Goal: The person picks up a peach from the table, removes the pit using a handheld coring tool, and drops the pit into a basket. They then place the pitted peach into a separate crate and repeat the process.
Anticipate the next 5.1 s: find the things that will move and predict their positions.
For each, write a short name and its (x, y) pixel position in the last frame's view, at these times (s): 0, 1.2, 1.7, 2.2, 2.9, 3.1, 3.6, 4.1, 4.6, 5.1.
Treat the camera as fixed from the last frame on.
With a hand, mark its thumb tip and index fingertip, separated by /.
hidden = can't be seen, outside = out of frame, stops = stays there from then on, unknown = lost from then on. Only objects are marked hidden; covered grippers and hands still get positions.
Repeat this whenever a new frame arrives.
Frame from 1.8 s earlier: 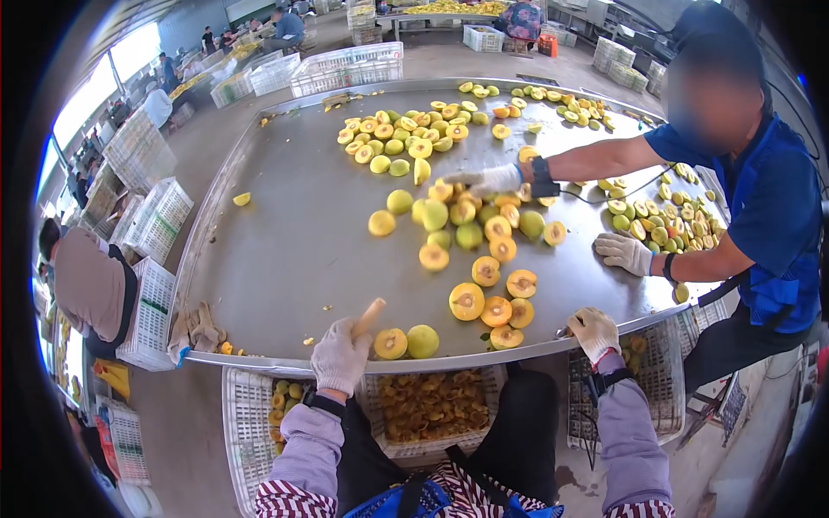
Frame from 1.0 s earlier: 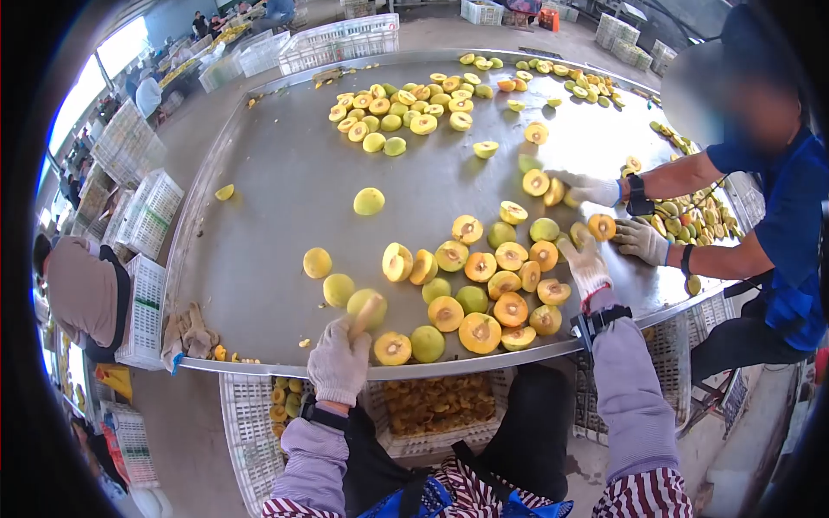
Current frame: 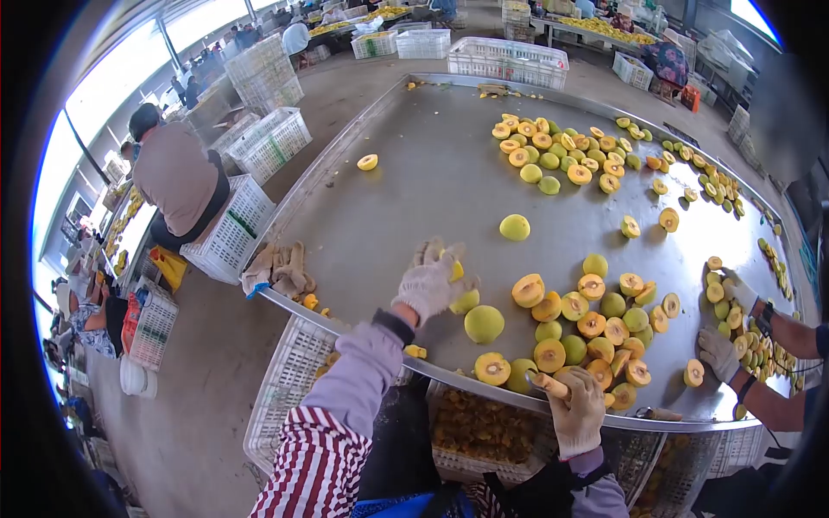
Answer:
wooden-handled coring tool: (549, 385) hidden hidden hidden (550, 388) (542, 434) (532, 510) (550, 484) (552, 481) (556, 461)
yellow peach half: (368, 162) (368, 162) (388, 174) (408, 187) (417, 330) (396, 390) (476, 478) (501, 504) (530, 512) (525, 469)

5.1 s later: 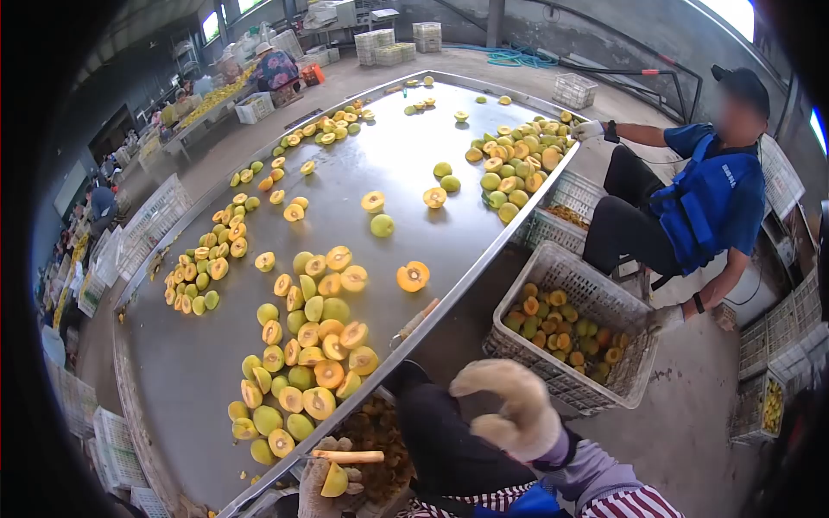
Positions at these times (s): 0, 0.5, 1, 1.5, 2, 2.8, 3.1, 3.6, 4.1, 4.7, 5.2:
wooden-handled coring tool: (350, 456) (355, 458) (351, 466) (347, 439) (355, 470) (369, 485) (368, 479) (375, 478) (372, 483) (398, 467) (376, 493)
yellow peach half: (334, 482) (340, 483) (339, 491) (335, 469) (361, 500) outside (235, 496) (310, 483) (327, 480) (362, 473) (334, 488)
left hand: (315, 457)/(328, 441) (330, 452)/(345, 440) (318, 466)/(327, 451) (320, 445)/(336, 429) (348, 476)/(358, 453) (353, 504)/(361, 480) (218, 489)/(224, 462) (289, 478)/(295, 457) (298, 490)/(307, 451) (378, 485)/(354, 447) (307, 490)/(318, 458)
right hand: (487, 431)/(471, 386) (481, 381)/(467, 358) (427, 395)/(420, 371) (389, 438)/(382, 401) (379, 474)/(372, 438) (383, 501)/(369, 464) (382, 502)/(368, 471) (373, 503)/(369, 479) (373, 502)/(367, 473) (392, 484)/(393, 458) (377, 507)/(369, 483)

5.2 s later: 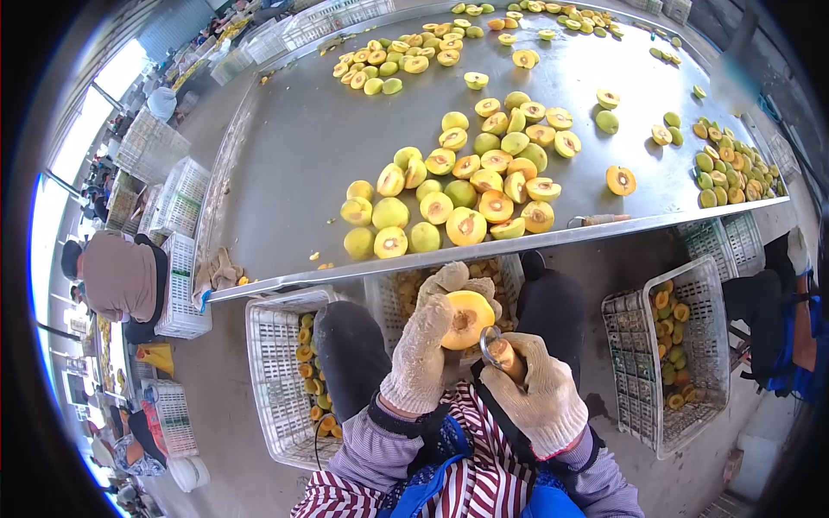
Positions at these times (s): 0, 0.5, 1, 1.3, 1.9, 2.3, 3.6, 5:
wooden-handled coring tool: (503, 355) (472, 346) (461, 356) (465, 364) (471, 369) (456, 362) (414, 366) (441, 342)
yellow peach half: (465, 320) (450, 326) (441, 318) (449, 319) (456, 330) (461, 336) (418, 280) hidden
left hand: (438, 304)/(466, 275) (413, 310)/(449, 283) (417, 323)/(434, 283) (434, 315)/(449, 282) (482, 328)/(490, 315) (438, 305)/(482, 304) (393, 245)/(432, 248) (363, 247)/(355, 227)
right hand: (487, 372)/(504, 338) (465, 370)/(482, 336) (434, 380)/(452, 363) (437, 374)/(445, 382) (457, 386)/(461, 407) (460, 380)/(456, 401) (407, 378)/(419, 394) (433, 353)/(431, 350)

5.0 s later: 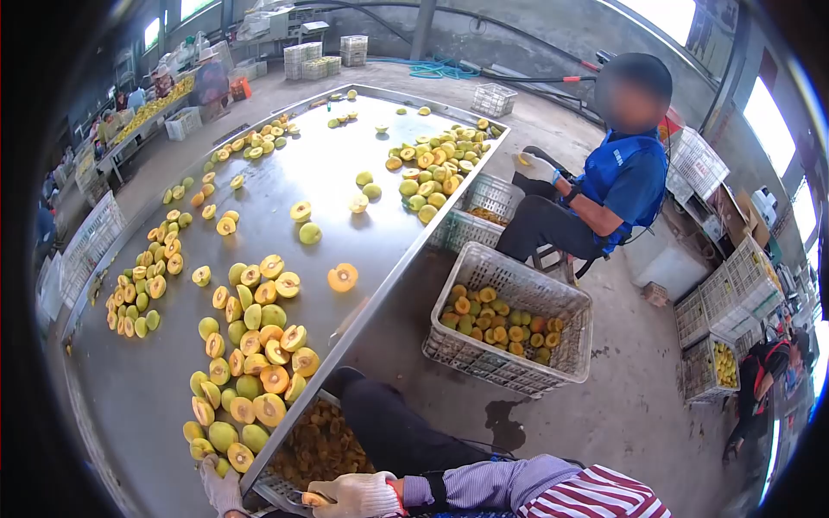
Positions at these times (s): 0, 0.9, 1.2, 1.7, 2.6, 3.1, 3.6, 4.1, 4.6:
wooden-handled coring tool: (315, 499) (327, 509) (325, 504) (327, 509) (330, 517) outside (329, 489) (311, 479) (308, 483)
yellow peach half: (241, 409) (241, 409) (241, 409) (241, 409) (241, 409) (241, 409) (241, 409) (244, 410) (209, 450)
right hand: (315, 509)/(317, 507) outside outside/(336, 515) (331, 516)/(331, 511) outside outside (328, 508)/(334, 497) (313, 492)/(315, 483) (310, 495)/(307, 489)

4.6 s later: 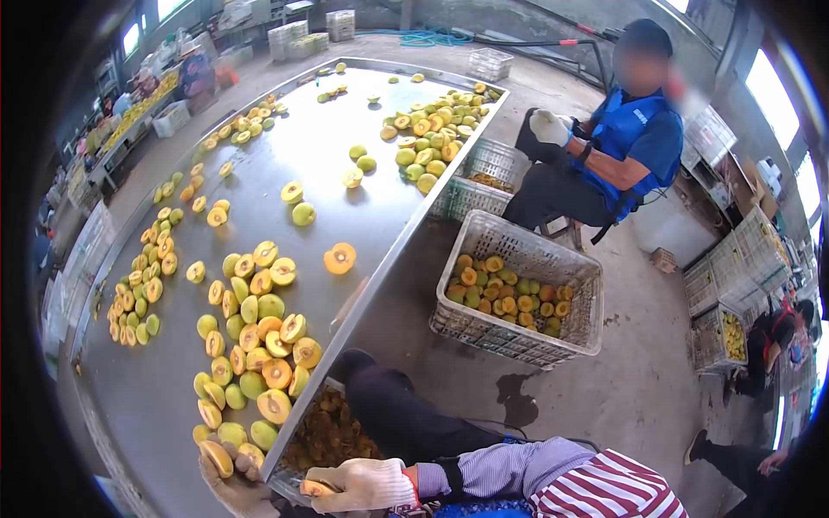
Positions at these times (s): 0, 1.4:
wooden-handled coring tool: (316, 488) (336, 512)
left hand: (206, 450)/(218, 441) (279, 504)/(281, 481)
right hand: (318, 502)/(316, 493) outside

